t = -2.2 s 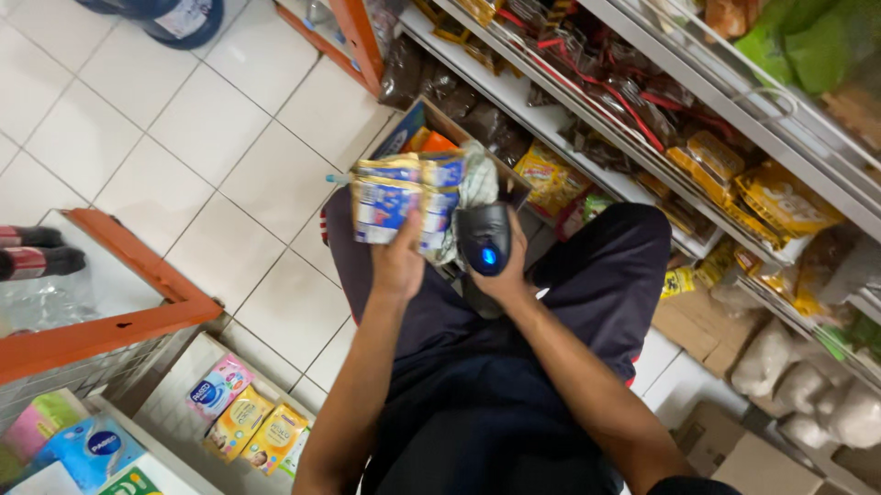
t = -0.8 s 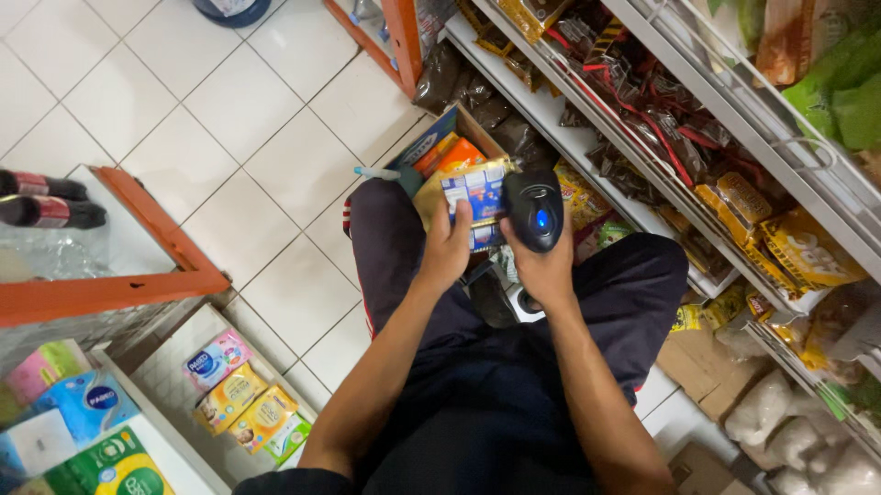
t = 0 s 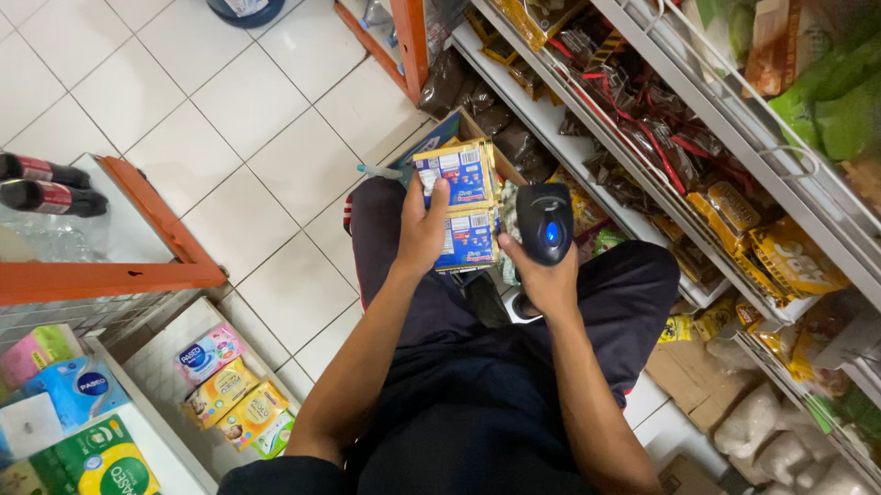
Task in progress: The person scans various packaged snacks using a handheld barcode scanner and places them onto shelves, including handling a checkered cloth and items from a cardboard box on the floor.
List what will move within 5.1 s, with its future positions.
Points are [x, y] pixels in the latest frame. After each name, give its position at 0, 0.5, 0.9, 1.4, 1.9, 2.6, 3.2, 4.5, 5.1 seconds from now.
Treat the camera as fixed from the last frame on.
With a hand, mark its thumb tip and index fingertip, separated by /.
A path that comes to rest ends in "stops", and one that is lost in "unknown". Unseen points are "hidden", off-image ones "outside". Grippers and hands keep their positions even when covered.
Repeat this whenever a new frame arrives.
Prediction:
black handheld barcode scanner: [544, 223] [554, 206] [498, 243] [530, 227] [562, 214] [527, 220] [537, 211] [536, 220] [486, 245]
blue and gold sachet bundle: [460, 203] [479, 214] [449, 174] [455, 199] [490, 221] [461, 224] [473, 220] [427, 187] [435, 174]
left hand: [443, 180]/[447, 161] [479, 221]/[464, 180] [456, 195]/[422, 152] [440, 195]/[411, 169] [489, 258]/[476, 210] [434, 187]/[445, 178] [466, 214]/[459, 190] [414, 189]/[406, 179] [442, 196]/[413, 159]
right hand: [501, 239]/[515, 228] [514, 218]/[523, 210] [476, 262]/[488, 249] [492, 242]/[509, 232] [517, 224]/[529, 208] [484, 239]/[505, 220] [495, 223]/[517, 210] [513, 238]/[507, 227] [464, 271]/[470, 271]

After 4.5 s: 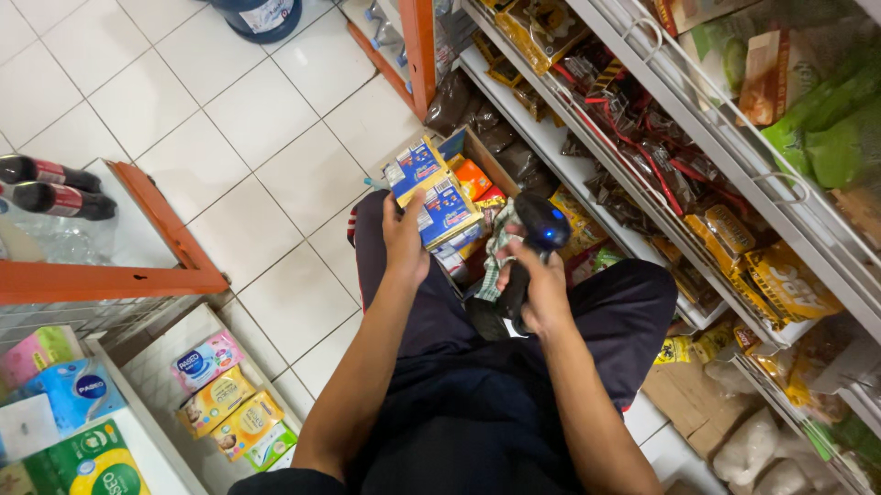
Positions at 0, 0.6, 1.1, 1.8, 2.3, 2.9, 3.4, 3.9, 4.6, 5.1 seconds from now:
black handheld barcode scanner: [538, 227] [489, 250] [499, 239] [552, 205] [545, 218] [500, 240] [504, 246] [505, 247] [585, 233] [706, 299]
blue and gold sachet bundle: [432, 193] [441, 179] [451, 182] [482, 212] [469, 204] [456, 188] [460, 188] [458, 188] [517, 218] [623, 209]
left hand: [420, 195]/[411, 184] [447, 201]/[420, 165] [454, 200]/[431, 163] [496, 251]/[484, 187] [478, 218]/[458, 186] [467, 202]/[442, 171] [470, 208]/[442, 170] [466, 209]/[442, 170] [508, 270]/[507, 235] [602, 219]/[610, 204]
right hand: [515, 243]/[509, 233] [466, 275]/[472, 275] [472, 264]/[478, 262] [515, 220]/[532, 214] [509, 230]/[519, 227] [472, 260]/[477, 254] [474, 268]/[481, 264] [475, 268]/[482, 264] [541, 252]/[557, 217] [647, 275]/[674, 256]

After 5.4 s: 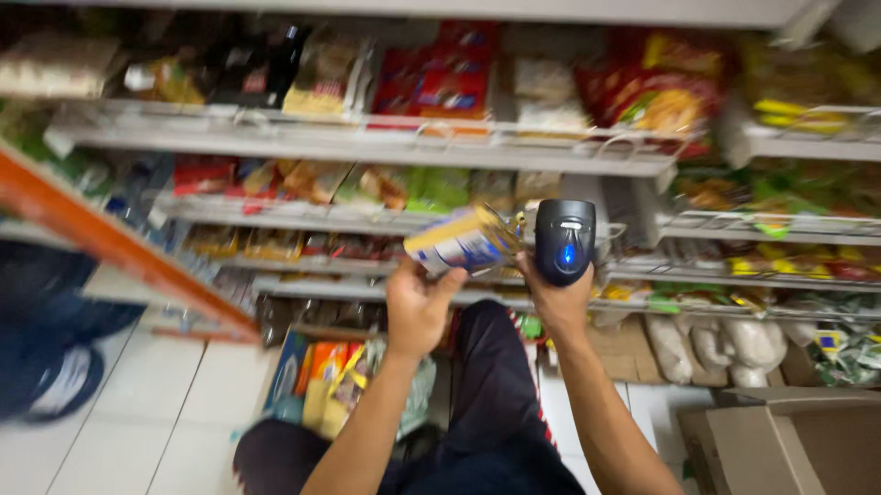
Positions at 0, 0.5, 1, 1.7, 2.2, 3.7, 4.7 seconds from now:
black handheld barcode scanner: [564, 241] [803, 146] outside outside outside outside [394, 316]
blue and gold sachet bundle: [461, 243] [657, 157] outside outside outside hidden hidden
left hand: [462, 271]/[448, 240] [590, 191]/[646, 180] outside outside [710, 41]/outside outside [362, 345]/[358, 340]
right hand: [519, 260]/[530, 252] [737, 179]/[721, 121] outside outside outside outside [380, 337]/[383, 321]

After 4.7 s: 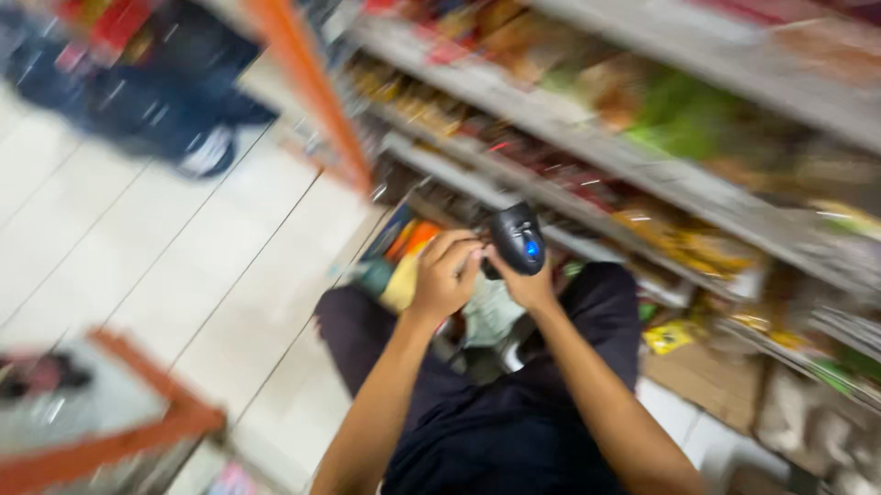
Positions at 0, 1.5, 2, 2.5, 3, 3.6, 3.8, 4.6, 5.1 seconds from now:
black handheld barcode scanner: [516, 238] [451, 235] stops
white and green checkered cloth: [489, 311] [466, 287] [451, 292] [449, 280] [430, 265] [454, 272] [454, 255] [455, 256] [441, 297]
left hand: [479, 253]/[477, 245] [454, 266]/[454, 262] [447, 275]/[453, 263] [387, 252]/[392, 235] [353, 230]/[349, 226] [385, 232]/[388, 231] [356, 229]/[356, 227] [460, 276]/[451, 251] [412, 293]/[431, 283]
right hand: [490, 251]/[498, 237] [480, 267]/[477, 257] [476, 284]/[473, 236] [494, 280]/[498, 262] [549, 271]/[559, 264] [544, 218]/[549, 217] [573, 193]/[585, 215] [463, 296]/[453, 283] [474, 305]/[470, 280]

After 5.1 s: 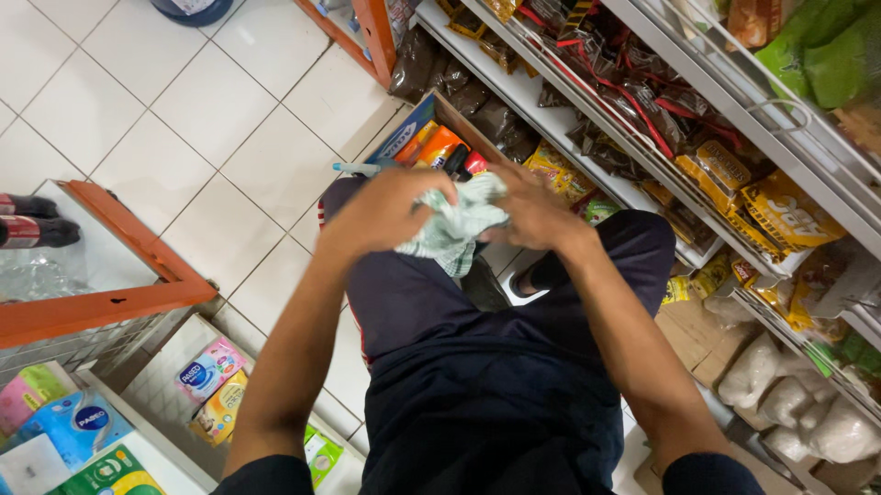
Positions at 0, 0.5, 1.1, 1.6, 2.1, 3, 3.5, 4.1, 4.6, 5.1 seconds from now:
white and green checkered cloth: [454, 223] [453, 166] [492, 183] [494, 228] [483, 212] [483, 179] [472, 182] [432, 135] [453, 182] [495, 209]
left hand: [422, 214]/[446, 205] [376, 95]/[380, 83] [415, 103]/[422, 91] [411, 162]/[466, 170] [441, 187]/[439, 181] [407, 167]/[407, 157] [421, 181]/[395, 118] [417, 162]/[385, 131] [426, 155]/[419, 130] [478, 213]/[473, 193]
right hand: [485, 237]/[485, 208] [559, 149]/[571, 142] [548, 166]/[539, 160] [540, 207]/[539, 202] [539, 192]/[542, 190] [566, 161]/[572, 155] [531, 167]/[553, 119] [469, 212]/[495, 153] [474, 200]/[473, 186] [505, 216]/[509, 185]

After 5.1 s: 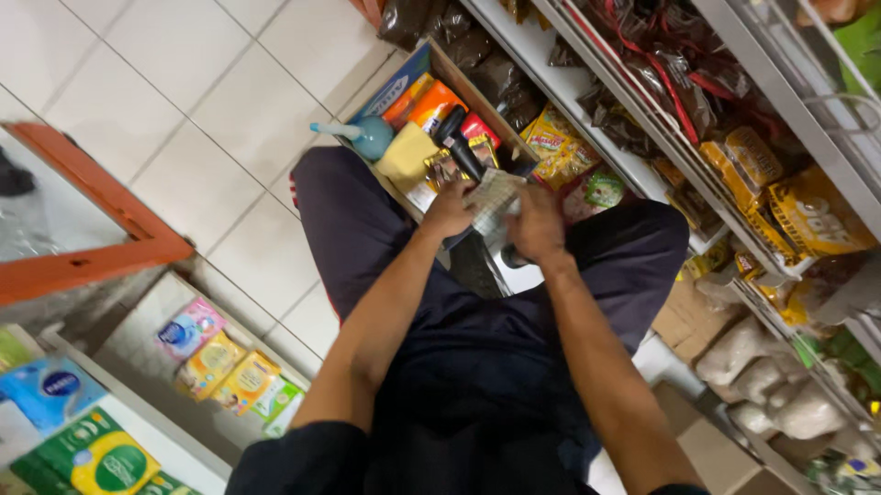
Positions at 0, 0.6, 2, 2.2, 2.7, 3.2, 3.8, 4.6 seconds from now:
black handheld barcode scanner: [456, 138] [456, 138] [538, 159] [556, 178] [569, 198] [583, 209] [578, 215] [524, 281]
white and green checkered cloth: [496, 203] [472, 214] hidden hidden hidden hidden hidden [547, 240]
brown and gold Good Day sachets: [457, 165] [450, 168] [489, 210] [498, 240] [493, 257] [498, 294] [485, 275] [470, 201]
left hand: [476, 205]/[472, 183] [443, 167]/[432, 177] [472, 226]/[450, 214] [480, 243]/[462, 205] [469, 282]/[462, 275] [456, 290]/[468, 302] [470, 245]/[478, 229] [449, 190]/[455, 160]
right hand: [508, 215]/[514, 181] [474, 201]/[479, 183] [508, 203]/[509, 188] [524, 224]/[523, 208] [537, 239]/[536, 214] [529, 256]/[533, 213] [522, 262]/[534, 249] [497, 301]/[509, 280]

